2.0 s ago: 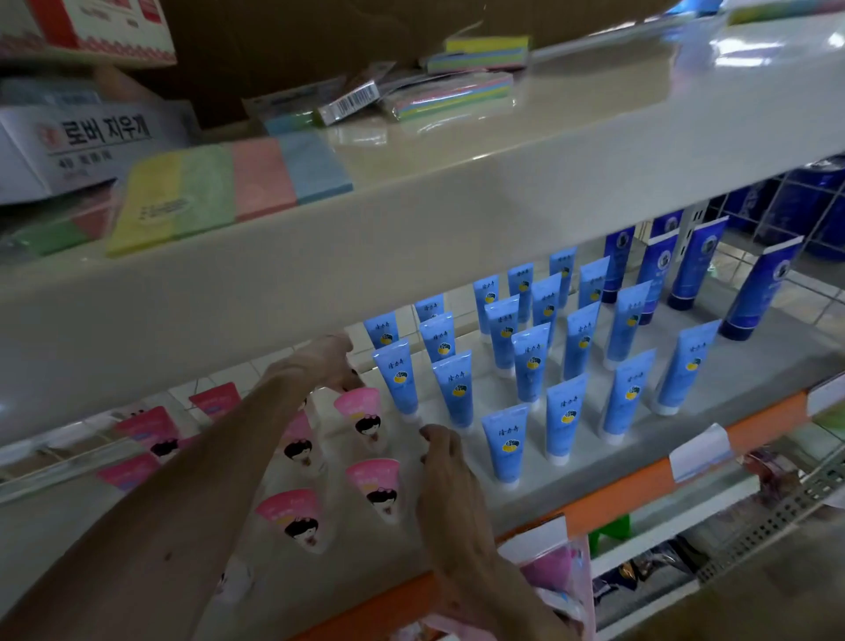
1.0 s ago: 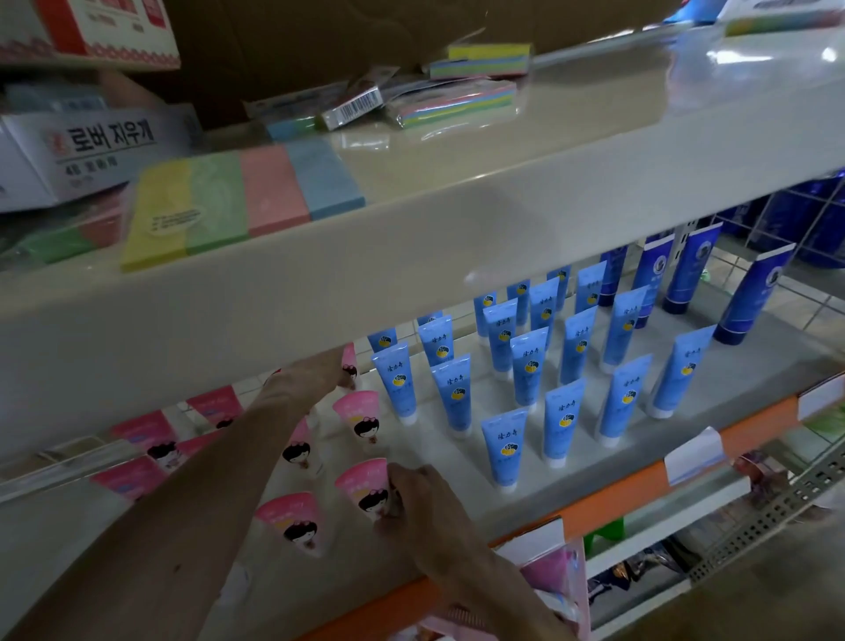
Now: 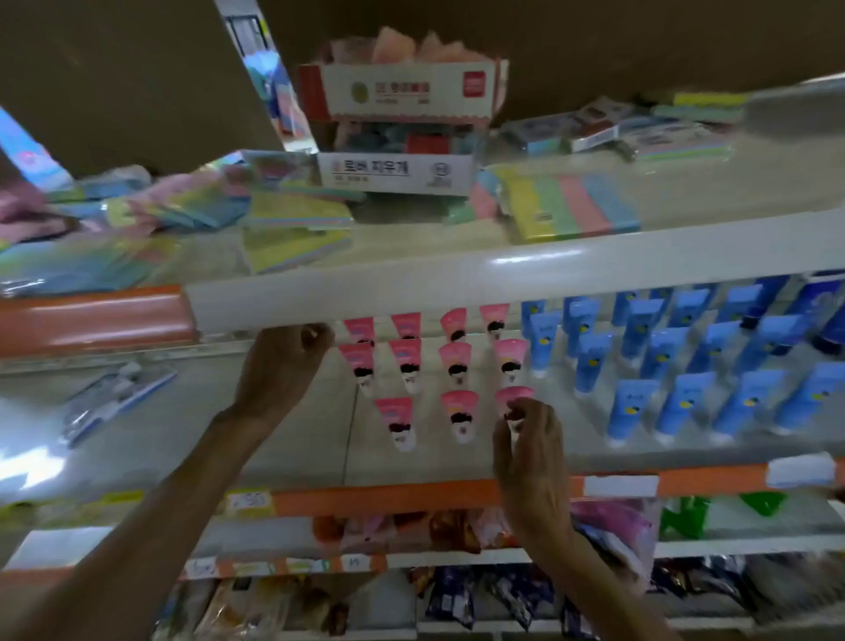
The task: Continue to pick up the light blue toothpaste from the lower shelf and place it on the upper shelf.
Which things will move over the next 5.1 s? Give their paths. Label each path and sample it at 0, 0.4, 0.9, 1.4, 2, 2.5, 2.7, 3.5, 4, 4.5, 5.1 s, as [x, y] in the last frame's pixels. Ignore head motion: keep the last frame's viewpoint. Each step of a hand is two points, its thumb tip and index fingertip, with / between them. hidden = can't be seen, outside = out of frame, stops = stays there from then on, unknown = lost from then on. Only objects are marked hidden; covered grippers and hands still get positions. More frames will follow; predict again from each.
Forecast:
light blue toothpaste tube: hidden hidden hidden hidden [142, 404] [172, 416] [202, 424] [521, 571] [636, 462] [622, 420] [606, 410]
light blue toothpaste tube: hidden hidden hidden hidden hidden [111, 403] [129, 409] [349, 504] [516, 413] [557, 359] [534, 362]
left hand: [325, 332]/[322, 342] [20, 476]/[23, 493] outside [68, 435]/[72, 398] [119, 424]/[136, 434] [102, 415]/[97, 394] [107, 430]/[105, 420] [355, 538]/[365, 501] [532, 432]/[517, 403] [573, 372]/[560, 348] [559, 348]/[547, 327]
right hand: [496, 426]/[504, 409] [241, 452]/[251, 433] [141, 473]/[154, 453] [168, 435]/[175, 415] [126, 412]/[145, 423] [151, 432]/[164, 431] [181, 439]/[197, 434] [492, 593]/[514, 581] [609, 483]/[625, 476] [604, 442]/[619, 433] [599, 428]/[604, 410]

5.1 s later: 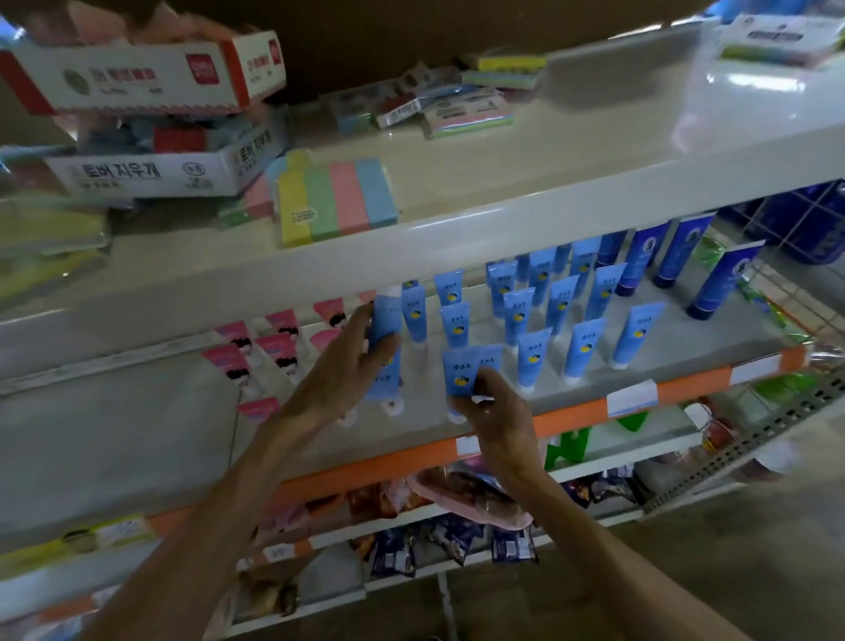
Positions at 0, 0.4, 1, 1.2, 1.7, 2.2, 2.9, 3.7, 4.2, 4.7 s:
light blue toothpaste tube: [459, 381] [453, 381] [443, 389] [425, 392] [431, 392] [426, 384] stops
light blue toothpaste tube: [384, 346] [385, 354] [412, 314] [420, 321] [422, 336] stops
light blue toothpaste tube: [415, 315] [415, 315] [415, 315] [415, 315] [415, 315] [415, 315] [414, 298] stops
left hand: [398, 332]/[394, 311] [384, 359]/[366, 344] [402, 301]/[401, 296] [416, 313]/[401, 306] [417, 328]/[405, 322] [417, 332]/[409, 313] [416, 292]/[412, 288] [409, 287]/[404, 282] [411, 287]/[404, 278] [377, 283]/[368, 289]
right hand: [453, 398]/[459, 380] [445, 398]/[453, 380] [439, 402]/[443, 389] [421, 407]/[424, 390] [427, 404]/[432, 388] [423, 401]/[429, 385] [427, 403]/[431, 388] [427, 403]/[431, 388] [428, 406]/[431, 390] [451, 439]/[457, 410]

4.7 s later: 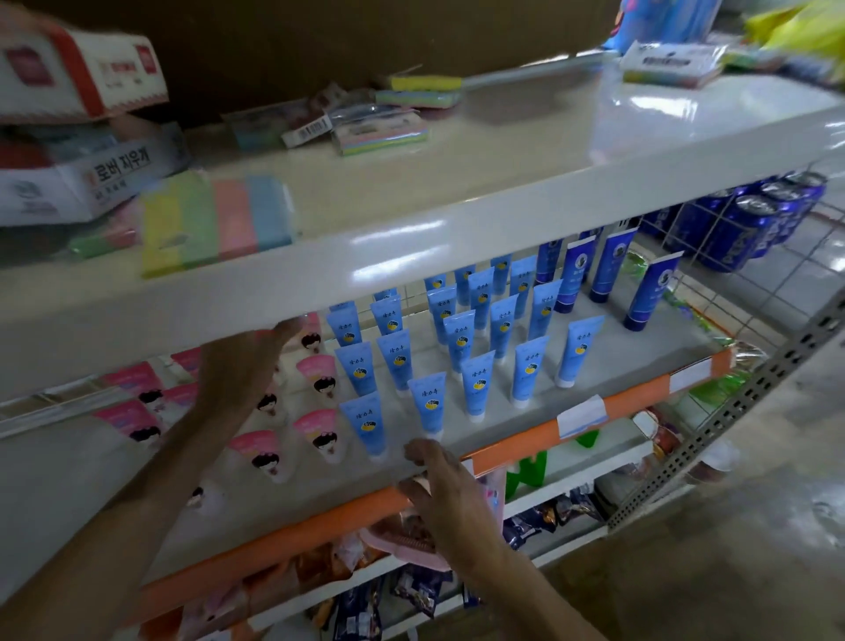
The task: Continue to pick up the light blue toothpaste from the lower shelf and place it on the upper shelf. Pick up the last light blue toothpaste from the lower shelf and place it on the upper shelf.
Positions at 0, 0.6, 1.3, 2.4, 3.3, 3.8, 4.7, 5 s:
light blue toothpaste tube: hidden hidden outside outside outside [378, 478] [625, 262] [595, 252]
light blue toothpaste tube: hidden outside outside outside outside [448, 486] [667, 315] [645, 320]
left hand: [298, 316]/[290, 323] outside outside outside outside [381, 554]/[379, 524] [667, 285]/[635, 275] [611, 249]/[590, 245]
right hand: [396, 485]/[400, 450] [195, 579]/[199, 549] outside outside outside [440, 550]/[468, 538] [695, 338]/[703, 334] [670, 340]/[673, 331]

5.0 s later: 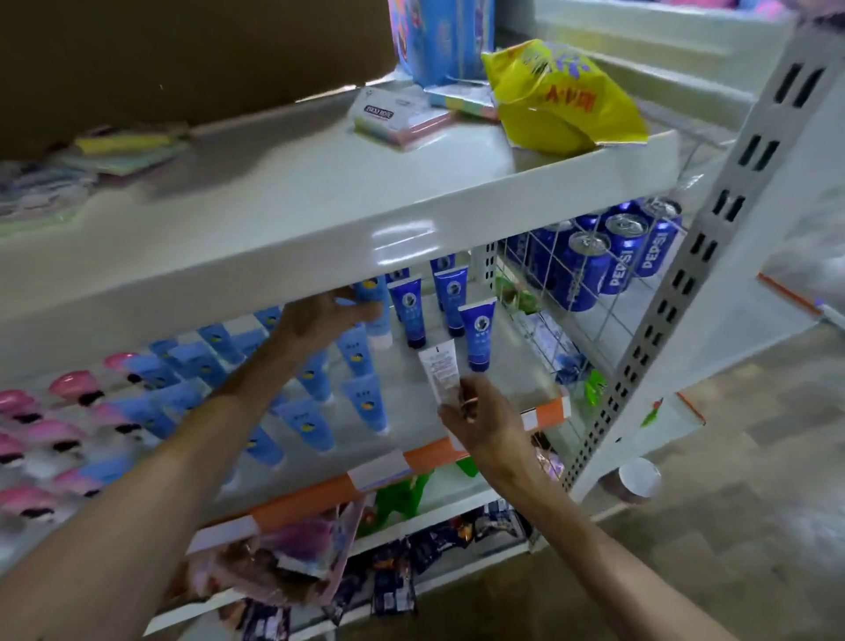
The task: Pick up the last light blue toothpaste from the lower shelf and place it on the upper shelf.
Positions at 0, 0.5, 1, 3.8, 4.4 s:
light blue toothpaste tube: [374, 307] [376, 284] [431, 325] [428, 370] [403, 344]
light blue toothpaste tube: [442, 375] [413, 350] [422, 363] [385, 315] [375, 307]
left hand: [381, 307]/[364, 300] [390, 278]/[371, 271] [378, 260]/[371, 270] [384, 287]/[385, 288] [377, 277]/[375, 273]
right hand: [440, 407]/[452, 394] [413, 378]/[425, 347] [420, 388]/[430, 359] [431, 380]/[454, 357] [414, 355]/[413, 344]

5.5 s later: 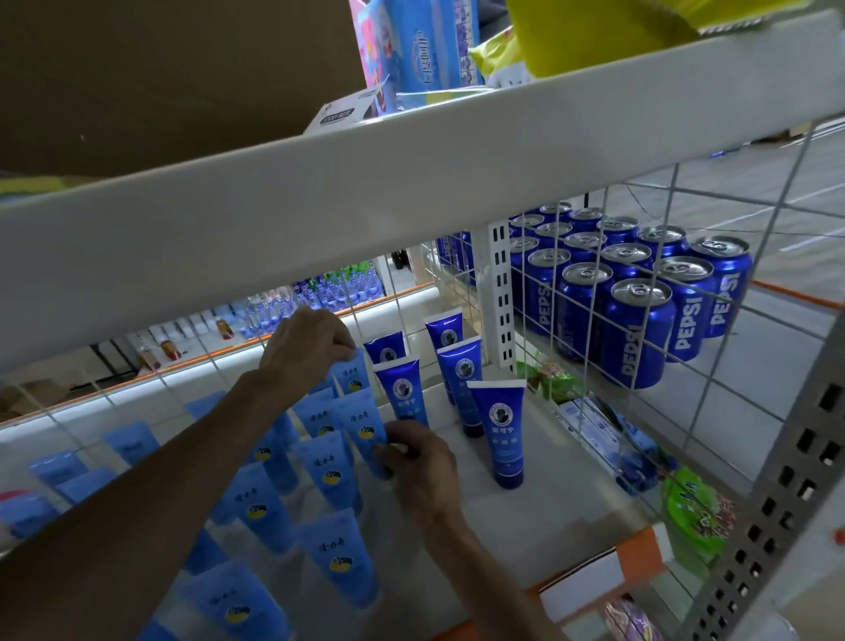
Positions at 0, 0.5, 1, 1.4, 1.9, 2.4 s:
light blue toothpaste tube: [363, 428] [345, 435] [358, 423] [359, 419] [363, 417] [365, 413]
left hand: [356, 350]/[353, 346] [351, 358]/[349, 350] [346, 356]/[344, 353] [351, 331]/[350, 330] [375, 389]/[364, 384] [363, 386]/[359, 375]
right hand: [378, 448]/[372, 434] [368, 459]/[368, 438] [383, 445]/[372, 439] [379, 450]/[374, 427] [373, 455]/[382, 431] [389, 452]/[395, 425]

